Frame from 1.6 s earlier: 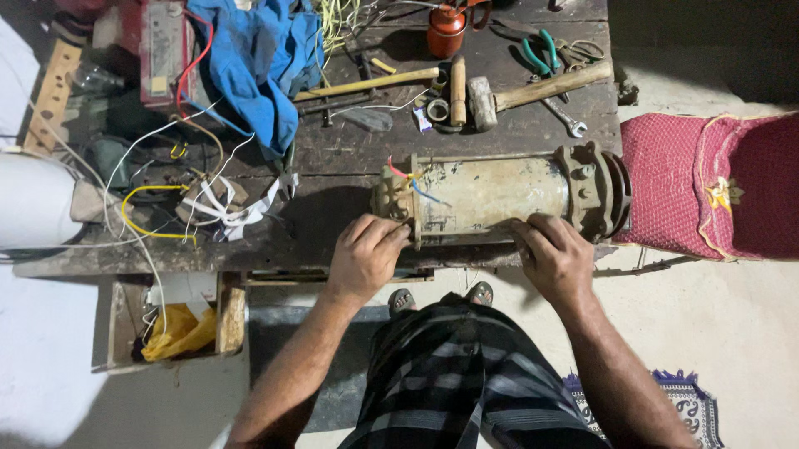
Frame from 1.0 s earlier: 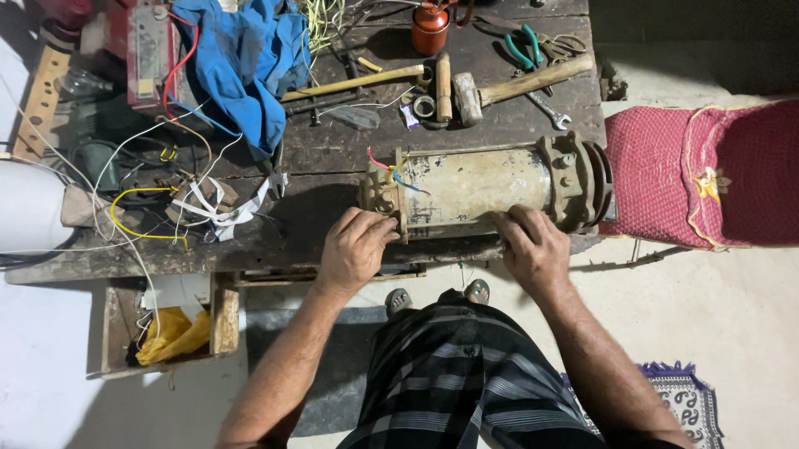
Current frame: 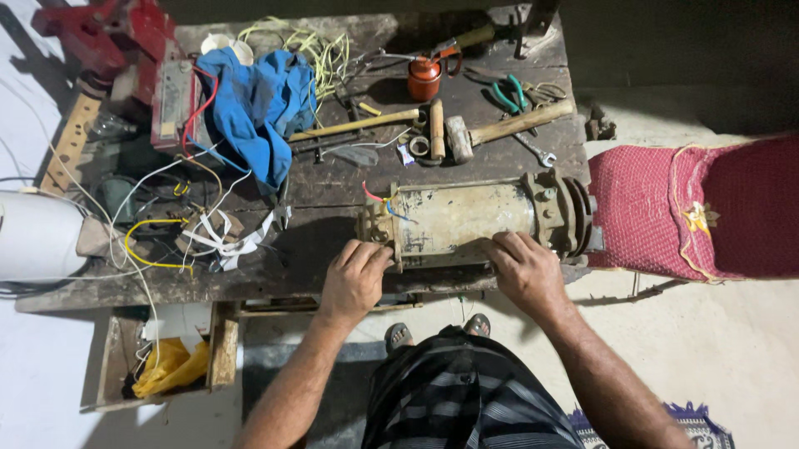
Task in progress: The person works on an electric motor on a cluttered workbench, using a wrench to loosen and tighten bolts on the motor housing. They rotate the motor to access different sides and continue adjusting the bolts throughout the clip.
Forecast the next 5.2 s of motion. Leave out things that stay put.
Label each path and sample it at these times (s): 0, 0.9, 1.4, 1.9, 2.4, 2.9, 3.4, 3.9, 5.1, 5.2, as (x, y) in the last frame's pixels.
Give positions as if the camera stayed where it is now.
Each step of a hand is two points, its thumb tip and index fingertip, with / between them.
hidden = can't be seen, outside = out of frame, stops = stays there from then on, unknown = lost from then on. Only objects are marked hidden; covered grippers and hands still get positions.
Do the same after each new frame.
right hand: (498, 252)/(486, 242) (499, 259)/(485, 245) (486, 257)/(485, 246) (487, 264)/(482, 241) (489, 253)/(484, 238) (489, 255)/(481, 244) (481, 249)/(479, 241) (487, 253)/(478, 242) (491, 259)/(478, 242) (487, 259)/(478, 242)

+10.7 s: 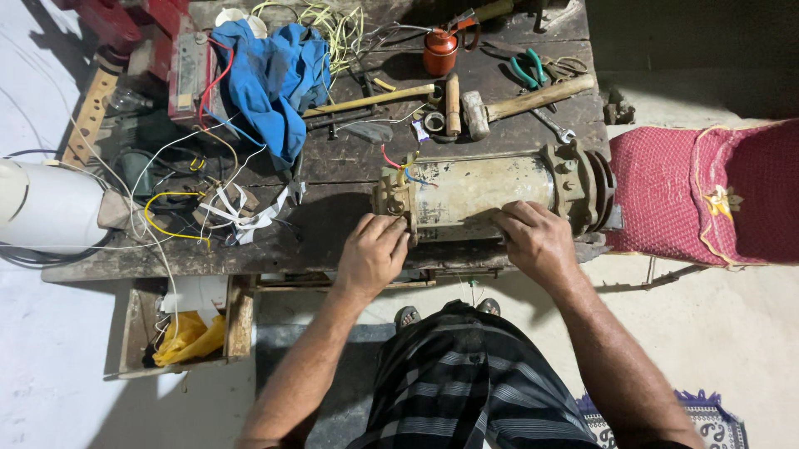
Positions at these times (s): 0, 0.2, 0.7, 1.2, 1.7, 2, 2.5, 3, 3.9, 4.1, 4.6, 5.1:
right hand: (507, 226)/(496, 216) (504, 226)/(496, 217) (503, 224)/(497, 216) (505, 227)/(499, 217) (508, 228)/(499, 216) (509, 231)/(499, 217) (508, 229)/(500, 220) (507, 231)/(497, 220) (509, 242)/(496, 221) (502, 240)/(495, 225) (500, 246)/(491, 229) (493, 248)/(487, 229)

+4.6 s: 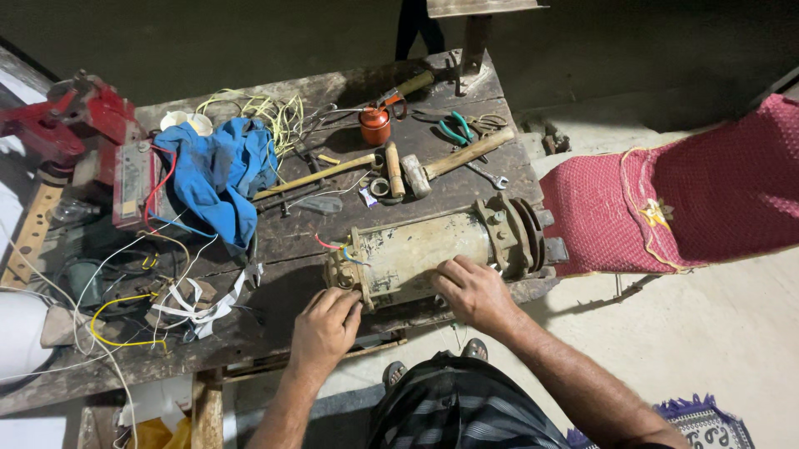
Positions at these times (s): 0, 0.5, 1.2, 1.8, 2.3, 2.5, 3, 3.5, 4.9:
beige electric motor: (432, 253) (435, 251) (436, 253) (434, 252) (433, 255) (430, 253) (416, 248) (428, 247) (410, 221)
silver combination wrench: hidden hidden (487, 272) hidden hidden hidden (493, 188) (492, 185) hidden
left hand: (360, 306)/(358, 294) (361, 307)/(358, 294) (360, 306)/(358, 294) (358, 306)/(357, 295) (359, 308)/(360, 297) (352, 305)/(350, 296) (335, 229)/(333, 227) (340, 234)/(340, 232) (265, 203)/(254, 186)
right hand: (448, 291)/(436, 276) (442, 294)/(433, 277) (435, 291)/(428, 277) (433, 298)/(424, 283) (432, 295)/(418, 282) (421, 293)/(415, 280) (477, 199)/(477, 188) (480, 200)/(473, 187) (490, 181)/(485, 171)

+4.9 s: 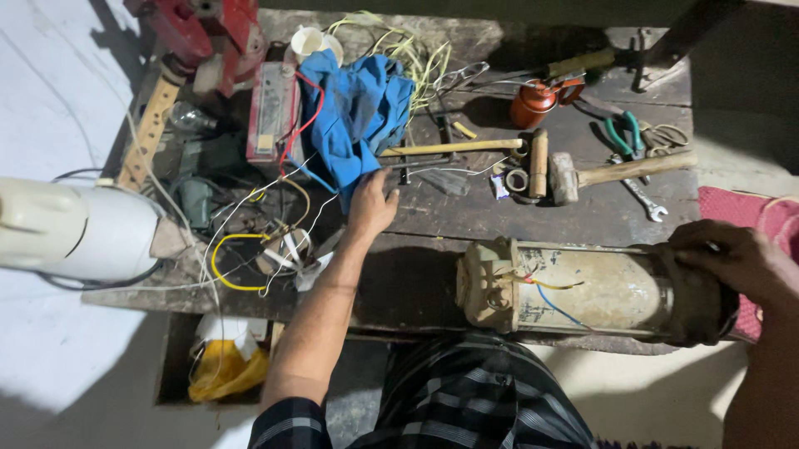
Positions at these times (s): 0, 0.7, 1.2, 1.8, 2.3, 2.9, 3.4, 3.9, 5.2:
silver combination wrench: hidden (776, 258) (751, 258) (731, 250) (726, 254) (721, 259) (716, 257) (720, 274) (733, 245)
T-handle socket wrench: (418, 163) (418, 163) (391, 148) (449, 171) (454, 227) (439, 239) (405, 242) (409, 242) (418, 252)
left hand: (397, 188)/(389, 166) (436, 190)/(432, 179) (441, 163)/(439, 154) (435, 174)/(441, 158) (411, 188)/(419, 217) (401, 215)/(418, 233) (418, 240)/(419, 237) (427, 254)/(419, 247) (436, 263)/(434, 255)
right hand: (682, 256)/(677, 239) outside/(796, 257) (754, 271)/(750, 258) (732, 256)/(732, 242) (738, 255)/(731, 247) (734, 261)/(723, 249) (727, 261)/(719, 251) (724, 283)/(727, 268) (736, 256)/(737, 242)

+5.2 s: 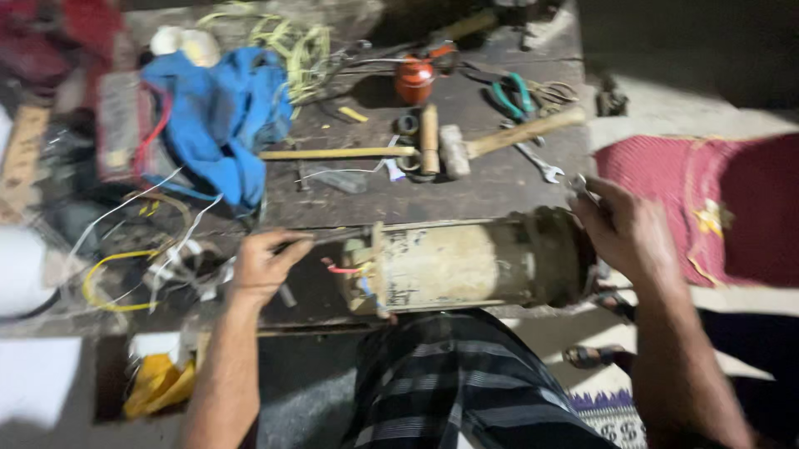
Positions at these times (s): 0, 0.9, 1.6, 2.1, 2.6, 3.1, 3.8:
silver combination wrench: (582, 190) (559, 229) (545, 192) (555, 189) (552, 200) (564, 198) (547, 191)
T-handle socket wrench: (306, 237) (322, 230) stops
left hand: (308, 246)/(309, 239) (333, 244)/(317, 230) stops
right hand: (583, 200)/(586, 186) (577, 236)/(582, 231) (546, 163)/(544, 141) (576, 161)/(572, 160) (558, 183)/(553, 186) (586, 186)/(586, 185) (566, 159)/(564, 168)

